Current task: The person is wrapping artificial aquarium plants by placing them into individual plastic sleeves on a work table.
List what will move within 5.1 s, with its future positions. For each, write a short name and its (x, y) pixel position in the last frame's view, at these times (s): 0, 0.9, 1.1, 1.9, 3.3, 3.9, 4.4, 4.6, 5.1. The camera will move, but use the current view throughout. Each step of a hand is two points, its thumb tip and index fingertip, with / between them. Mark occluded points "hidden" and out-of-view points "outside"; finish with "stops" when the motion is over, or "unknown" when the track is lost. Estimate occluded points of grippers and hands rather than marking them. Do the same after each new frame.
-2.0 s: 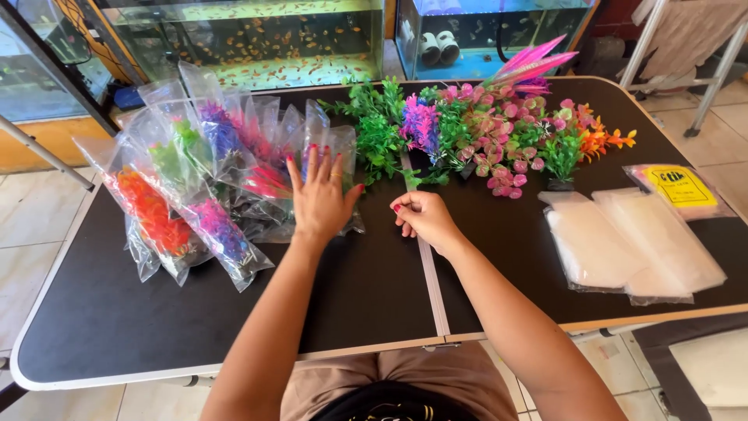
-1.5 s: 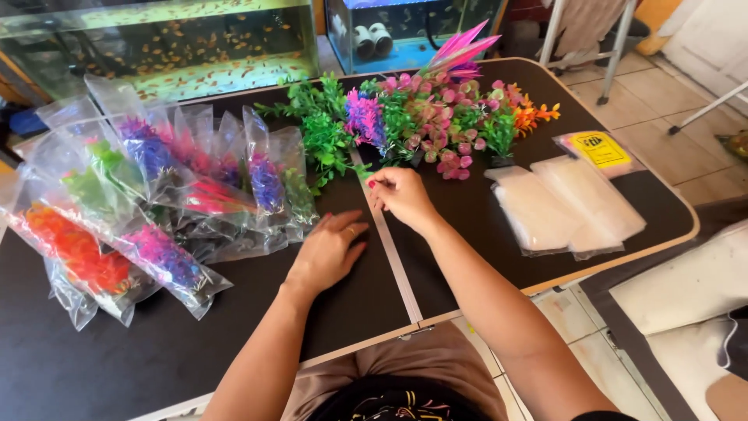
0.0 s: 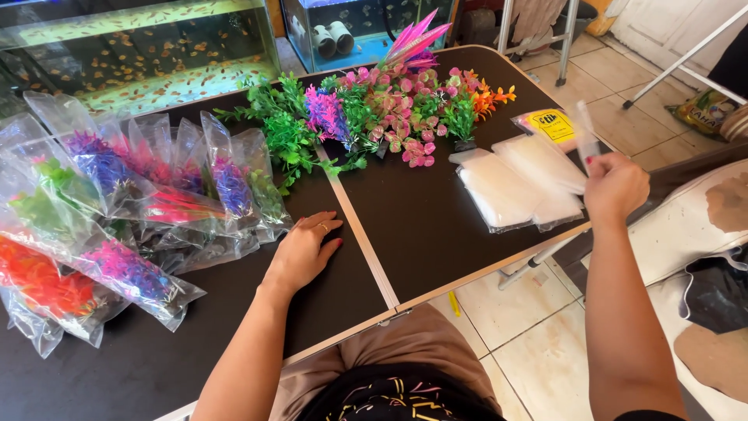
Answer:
clear plastic sleeve: (584, 146) (512, 164) (404, 179) (323, 287) (360, 276) (351, 268) (337, 255) (317, 258) (317, 230)
left hand: (335, 241)/(339, 223) (337, 237)/(341, 225) (332, 217)/(340, 216) (330, 213)/(314, 212) (292, 199)/(294, 214) (332, 225)/(322, 216) (332, 222)/(326, 224) (303, 205)/(297, 219) (322, 219)/(313, 216)
right hand: (601, 164)/(591, 160) (556, 88)/(566, 89) (402, 116)/(404, 99) (313, 194)/(317, 195) (303, 213)/(308, 220) (315, 198)/(326, 199) (336, 172)/(334, 174) (311, 206)/(304, 191) (311, 196)/(315, 202)

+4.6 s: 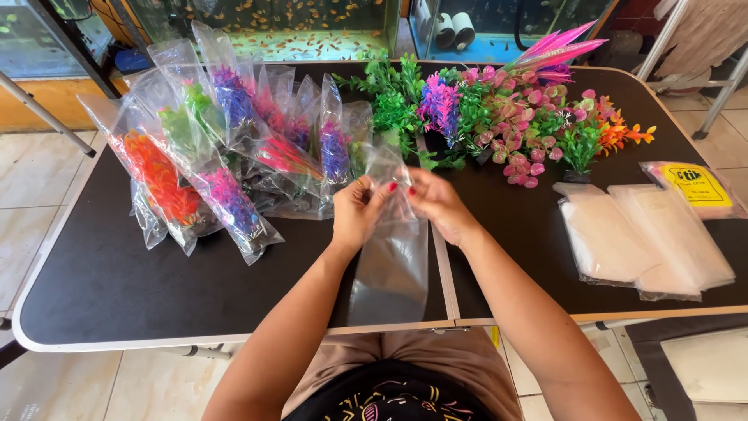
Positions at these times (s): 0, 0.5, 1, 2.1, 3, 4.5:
clear plastic sleeve: (390, 240) (399, 213) (389, 200) (436, 152) (412, 233) (414, 273)
pink and green round-leaf artificial plant: (518, 136) (518, 136) (518, 136) (518, 136) (518, 136) (528, 89)
left hand: (394, 185)/(383, 196) (407, 204)/(398, 198) (392, 186)/(391, 189) (405, 215)/(405, 215) (394, 184)/(390, 183) (404, 196)/(401, 199)
right hand: (403, 188)/(398, 172) (404, 179)/(406, 186) (385, 202)/(385, 190) (421, 172)/(420, 177) (395, 198)/(397, 195) (558, 86)/(547, 88)

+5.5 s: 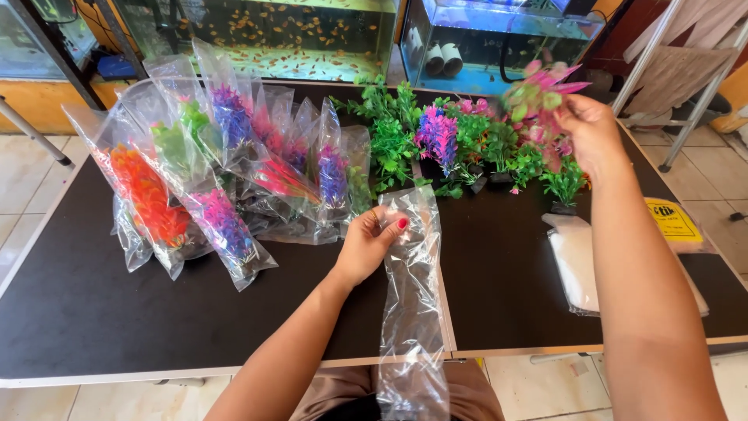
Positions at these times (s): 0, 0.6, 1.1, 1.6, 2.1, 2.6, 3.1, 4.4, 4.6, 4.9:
clear plastic sleeve: (411, 304) (383, 312) (380, 313) (377, 294) (385, 286) (391, 299) (398, 305) (400, 321) (400, 325) (392, 328)
pink and green round-leaf artificial plant: (540, 105) (442, 159) (446, 175) (486, 169) (489, 172) (457, 176) (455, 178) (468, 177) (457, 180) (455, 177)
left hand: (404, 221)/(406, 228) (408, 222)/(402, 208) (407, 219)/(400, 196) (395, 208)/(380, 218) (385, 202)/(378, 207) (398, 206)/(392, 199) (392, 206)/(381, 204) (413, 232)/(396, 221) (402, 227)/(390, 217) (410, 225)/(401, 210)
right hand: (555, 118)/(550, 95) (449, 163)/(454, 154) (407, 214)/(411, 191) (442, 183)/(453, 171) (444, 190)/(447, 173) (417, 208)/(420, 196) (417, 208)/(417, 192) (411, 208)/(426, 185) (405, 211)/(416, 192) (413, 213)/(420, 193)

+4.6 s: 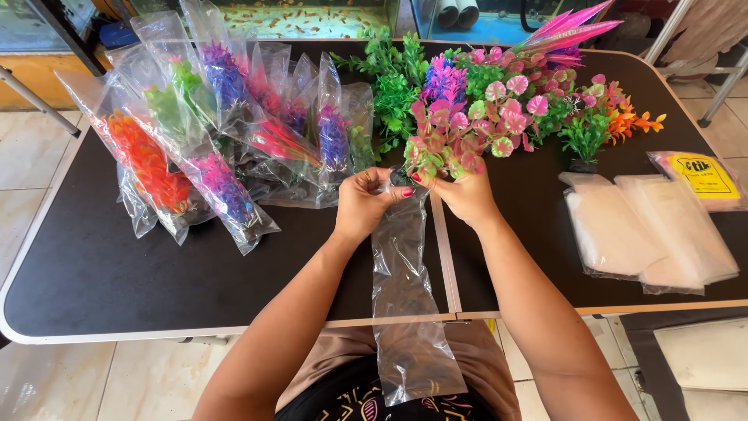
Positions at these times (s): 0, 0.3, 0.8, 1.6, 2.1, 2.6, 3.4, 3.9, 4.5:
clear plastic sleeve: (407, 290) (398, 292) (385, 302) (413, 293) (390, 295) (385, 295) (380, 298) (373, 301) (386, 298)
pink and green round-leaf artificial plant: (462, 136) (460, 133) (450, 133) (420, 139) (410, 140) (407, 144) (403, 156) (402, 161) (407, 164)
left hand: (409, 191)/(396, 181) (416, 188)/(407, 172) (417, 186)/(414, 170) (400, 167)/(390, 183) (399, 173)/(395, 191) (397, 175)/(381, 178) stops
right hand: (409, 173)/(420, 152) (418, 175)/(426, 153) (410, 183)/(417, 157) (406, 184)/(408, 175) (415, 173)/(414, 152) (413, 177)/(404, 158) (412, 182)/(408, 189) (398, 219)/(397, 208) (404, 191)/(403, 188)

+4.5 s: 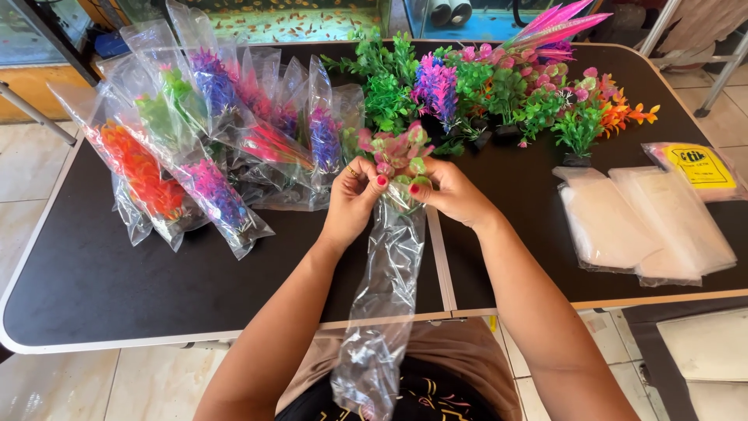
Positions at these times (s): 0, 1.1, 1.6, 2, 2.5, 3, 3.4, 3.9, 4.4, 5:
clear plastic sleeve: (383, 298) (384, 296) (417, 294) (398, 293) (371, 288) (381, 287) (399, 284) (386, 287) (378, 284) (428, 282)
left hand: (388, 175)/(375, 183) (387, 174)/(376, 180) (393, 177)/(387, 174) (377, 173)/(375, 180) (387, 168)/(383, 174) (396, 183)/(385, 182) (406, 194)/(393, 181) (390, 175)/(388, 179) (378, 170)/(377, 179) (394, 182)/(388, 177)
right hand: (398, 190)/(397, 188) (396, 195)/(400, 197) (410, 175)/(405, 179) (409, 180)/(406, 173) (408, 189)/(401, 180) (403, 184)/(407, 185) (404, 171)/(412, 175) (410, 184)/(411, 186) (410, 175)/(406, 174) (415, 173)/(414, 179)

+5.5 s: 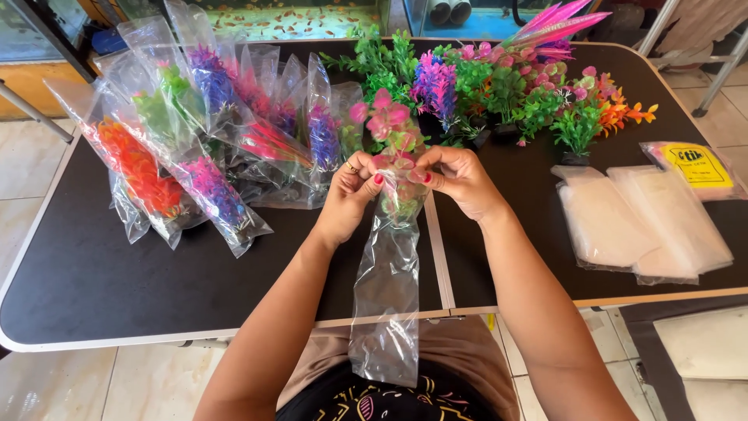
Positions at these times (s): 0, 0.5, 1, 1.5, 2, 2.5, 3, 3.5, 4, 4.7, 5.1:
clear plastic sleeve: (388, 278) (420, 275) (410, 271) (402, 276) (388, 288) (369, 280) (384, 261) (379, 245) (388, 254) (387, 245) (401, 242)
pink and green round-leaf artificial plant: (396, 158) (401, 159) (394, 153) (396, 162) (400, 183) (399, 180) (404, 164) (423, 150) (420, 161) (402, 140) (395, 133)
left hand: (383, 175)/(375, 177) (399, 189)/(392, 183) (400, 186)/(386, 180) (401, 191)/(391, 193) (393, 184)/(385, 186) (402, 189)/(392, 187) (389, 175)/(379, 167) (422, 211)/(419, 199) (423, 207)/(424, 196) (411, 198)/(397, 169) (388, 174)/(385, 164)
right hand: (416, 176)/(415, 172) (437, 163)/(432, 154) (413, 181)/(411, 168) (430, 172)/(416, 187) (412, 185)/(410, 177) (414, 184)/(412, 204) (413, 179)/(409, 175) (434, 152)/(437, 145) (430, 159)/(430, 153) (452, 141)/(464, 106) (405, 179)/(417, 131)

